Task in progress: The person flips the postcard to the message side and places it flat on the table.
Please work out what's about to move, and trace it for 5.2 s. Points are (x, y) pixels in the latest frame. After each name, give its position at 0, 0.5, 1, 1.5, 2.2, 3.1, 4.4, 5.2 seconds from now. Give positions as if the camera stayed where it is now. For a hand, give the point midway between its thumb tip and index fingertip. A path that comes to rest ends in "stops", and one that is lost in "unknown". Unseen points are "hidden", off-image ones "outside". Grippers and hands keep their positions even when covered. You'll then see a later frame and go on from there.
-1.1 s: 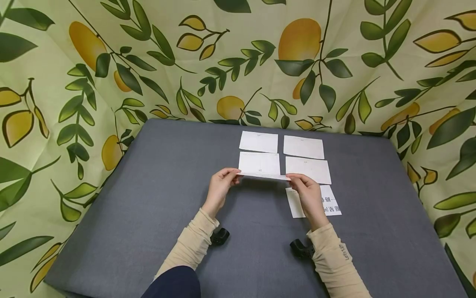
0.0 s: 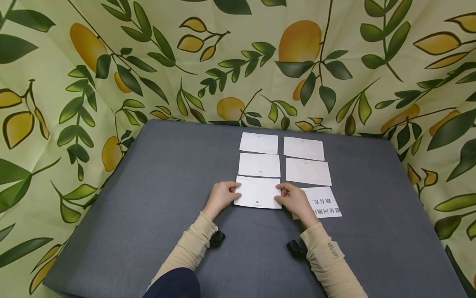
white postcard with two rows of large Chinese characters: (315, 203) (315, 203) (315, 203) (315, 203) (315, 203) (311, 203) (308, 197) (310, 194)
left hand: (242, 191) (241, 191) (241, 192) (250, 186) (287, 189) (288, 191) (287, 191) (286, 183)
right hand: (279, 193) (277, 194) (278, 194) (278, 191) (317, 187) (333, 200) (341, 201) (343, 193)

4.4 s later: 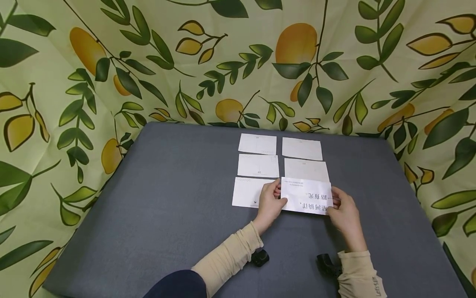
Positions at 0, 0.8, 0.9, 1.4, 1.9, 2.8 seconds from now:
left hand: (285, 191) (285, 183) (286, 183) (288, 186) (294, 195) (292, 206)

